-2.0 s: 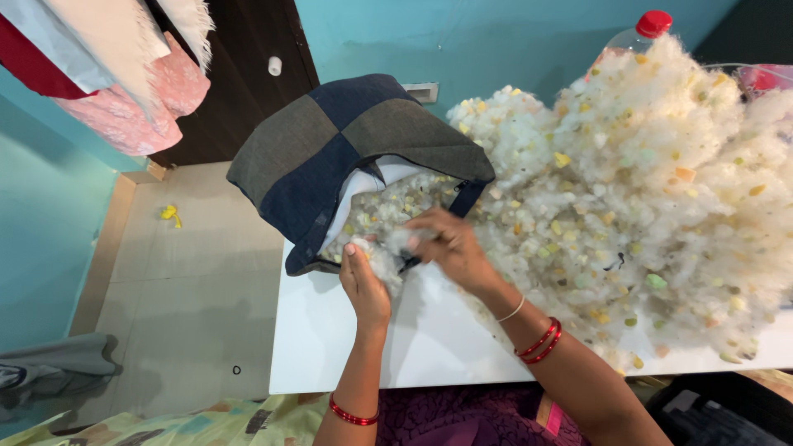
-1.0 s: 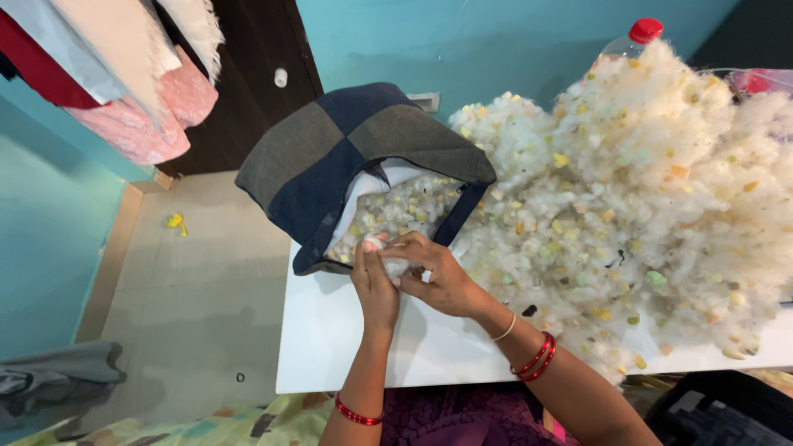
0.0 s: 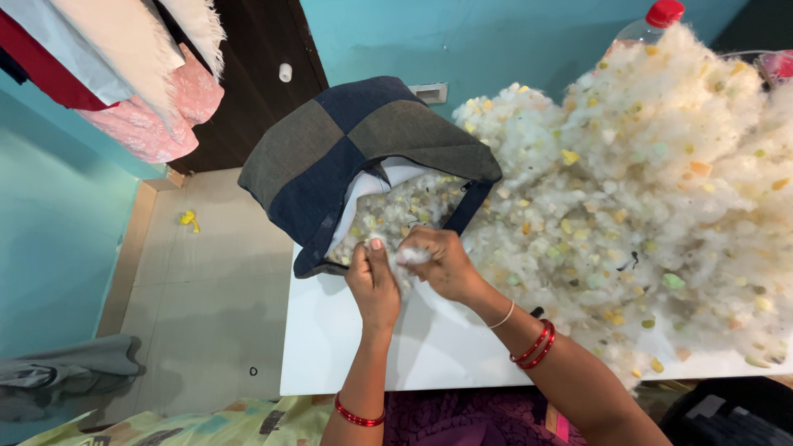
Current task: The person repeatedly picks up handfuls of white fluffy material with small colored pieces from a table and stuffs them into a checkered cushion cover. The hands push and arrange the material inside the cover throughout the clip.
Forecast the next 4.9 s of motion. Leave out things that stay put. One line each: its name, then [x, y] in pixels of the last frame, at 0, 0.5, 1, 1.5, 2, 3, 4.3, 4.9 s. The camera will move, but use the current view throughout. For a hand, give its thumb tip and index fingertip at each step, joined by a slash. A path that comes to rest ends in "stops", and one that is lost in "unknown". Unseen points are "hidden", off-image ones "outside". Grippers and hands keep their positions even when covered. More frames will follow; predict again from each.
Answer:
handful of white fluffy stuffing: [396, 260] [374, 262] [388, 265] [389, 262] [355, 271] [395, 253] [375, 260] [378, 265]
left hand: [376, 241]/[383, 266] [342, 243]/[366, 261] [375, 246]/[379, 251] [371, 245]/[375, 247] [327, 252]/[341, 261] [403, 257]/[384, 224] [358, 252]/[374, 249] [357, 249]/[371, 246]
right hand: [401, 263]/[401, 257] [426, 227]/[424, 218] [425, 226]/[425, 219] [411, 241]/[411, 236] [392, 262]/[398, 206] [411, 251]/[405, 244] [427, 224]/[425, 227] [433, 221]/[433, 223]

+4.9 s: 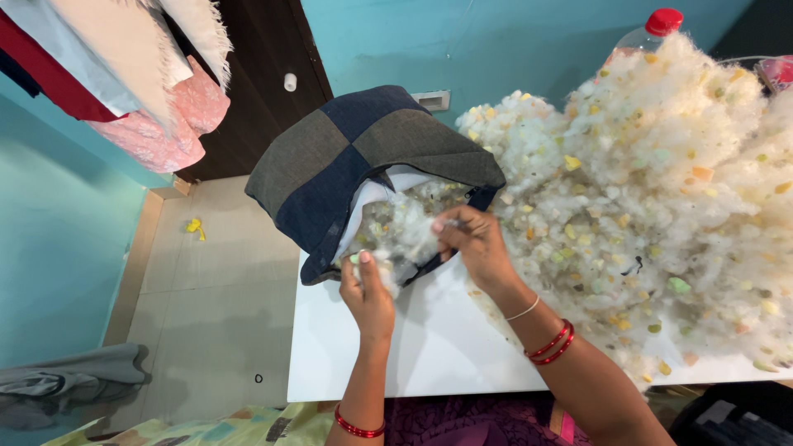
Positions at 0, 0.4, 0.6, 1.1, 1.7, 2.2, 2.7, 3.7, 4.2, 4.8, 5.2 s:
handful of white fluffy stuffing: [382, 270] [392, 263] [396, 265] [394, 267] [394, 265] [357, 272] [364, 271] [387, 267] [393, 254] [377, 260] [397, 266]
left hand: [361, 254]/[375, 251] [377, 255]/[385, 252] [375, 253]/[383, 254] [377, 253]/[381, 251] [366, 251]/[377, 248] [333, 257]/[346, 263] [339, 259]/[356, 268] [361, 252]/[376, 260] [401, 259]/[385, 233] [381, 257]/[385, 252] [408, 258]/[412, 261]
right hand: [436, 226]/[436, 227] [399, 271]/[395, 259] [413, 257]/[410, 253] [399, 272]/[395, 264] [402, 279]/[392, 256] [440, 217]/[440, 211] [396, 267]/[403, 222] [431, 239]/[434, 242] [414, 259]/[406, 254] [441, 229]/[441, 228] [423, 244]/[425, 243]

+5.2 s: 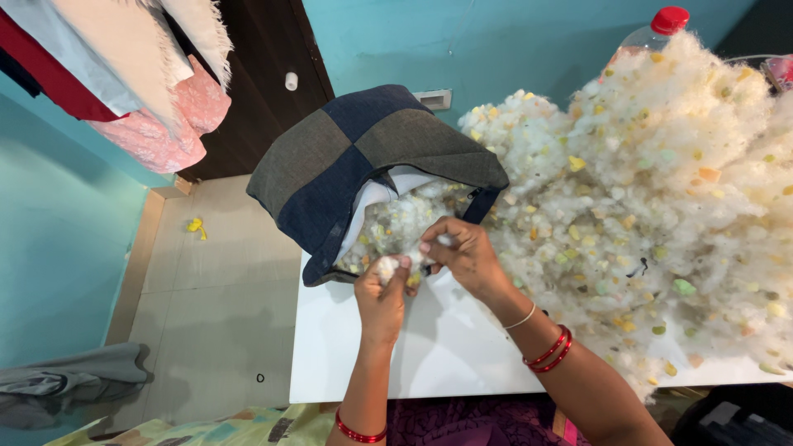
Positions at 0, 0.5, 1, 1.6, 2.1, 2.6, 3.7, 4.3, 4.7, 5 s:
handful of white fluffy stuffing: [396, 266] [387, 262] [382, 260] [390, 258] [408, 262] [405, 222] [419, 217] stops
left hand: [407, 259]/[412, 261] [396, 257]/[398, 243] [389, 260]/[394, 249] [397, 261]/[401, 262] [396, 259]/[402, 256] [397, 250]/[397, 225] [471, 294]/[445, 247] [522, 315]/[456, 229] [535, 286]/[473, 211] [517, 278]/[458, 215]
right hand: [423, 244]/[424, 244] [410, 267]/[403, 256] [440, 236]/[434, 222] [439, 245]/[427, 224] [420, 266]/[410, 254] [415, 232]/[422, 190] [496, 279]/[503, 220] [511, 251]/[500, 221] [516, 232]/[512, 211] [503, 276]/[510, 203]

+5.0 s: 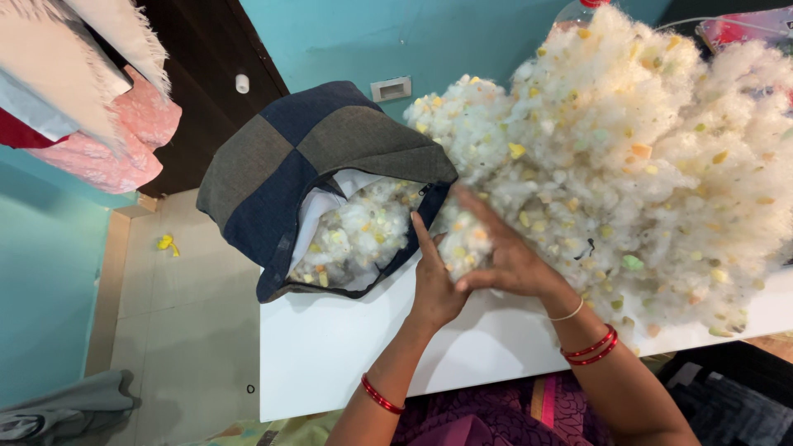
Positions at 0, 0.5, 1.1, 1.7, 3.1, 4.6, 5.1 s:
handful of white fluffy stuffing: [463, 243] [471, 240] [499, 197] [374, 268] [337, 294] [354, 292] [355, 290]
left hand: [478, 275]/[410, 219] [471, 272]/[428, 216] [489, 301]/[451, 236] [333, 269]/[366, 239] [331, 277]/[339, 261] [342, 274]/[364, 279] [332, 280]/[360, 275]
right hand: [457, 279]/[456, 205] [482, 246]/[469, 227] [516, 188]/[507, 160] [385, 285]/[383, 259] [396, 236]/[396, 232] [372, 280]/[355, 271] [364, 288]/[351, 272]

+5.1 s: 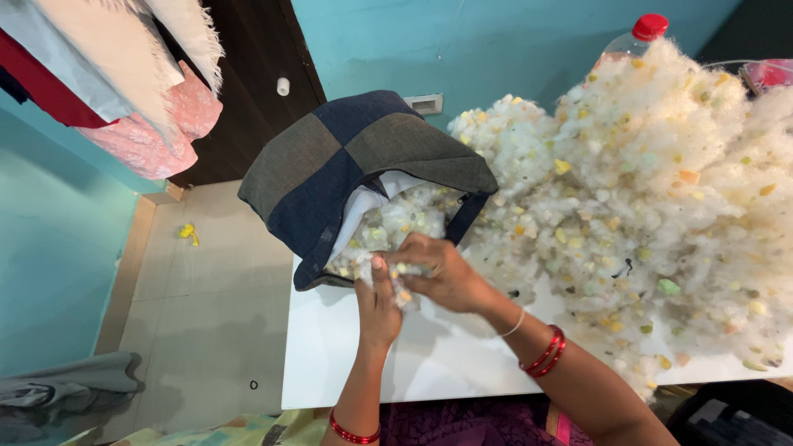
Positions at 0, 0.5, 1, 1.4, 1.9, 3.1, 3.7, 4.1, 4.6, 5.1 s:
handful of white fluffy stuffing: [394, 278] [386, 274] [392, 272] [372, 275] [402, 275] [369, 285] [377, 282] [378, 269] stops
left hand: [375, 265]/[398, 265] [370, 258]/[390, 265] [398, 270]/[396, 269] [370, 268]/[371, 247] [390, 260]/[390, 276] [343, 262]/[359, 262] [348, 257]/[359, 240] [347, 248]/[362, 234] [375, 260]/[382, 254] [365, 260]/[381, 254]
right hand: [402, 277]/[392, 260] [430, 245]/[427, 231] [420, 266]/[407, 258] [456, 232]/[445, 216] [415, 263]/[406, 256] [447, 218]/[449, 206] [409, 255]/[416, 216] [396, 295]/[388, 275] [434, 225]/[435, 221] [422, 241]/[419, 239]

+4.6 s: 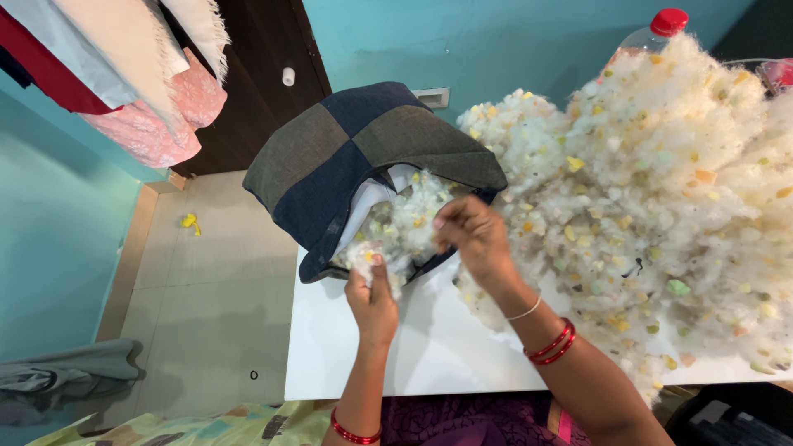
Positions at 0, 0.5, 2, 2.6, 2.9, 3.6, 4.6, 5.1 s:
handful of white fluffy stuffing: [374, 263] [375, 266] [389, 264] [387, 269] [398, 268] [392, 260] [362, 264] [385, 257]
left hand: [377, 257]/[384, 251] [367, 256]/[383, 250] [364, 253]/[375, 234] [362, 253]/[375, 235] [375, 253]/[383, 235] [407, 270]/[384, 239] [352, 254]/[372, 259] [363, 248]/[380, 247]
right hand: [438, 221]/[439, 217] [426, 238]/[423, 236] [429, 262]/[421, 238] [432, 246]/[428, 233] [404, 262]/[405, 260] [410, 263]/[401, 252] [436, 232]/[427, 221] [419, 242]/[416, 231]

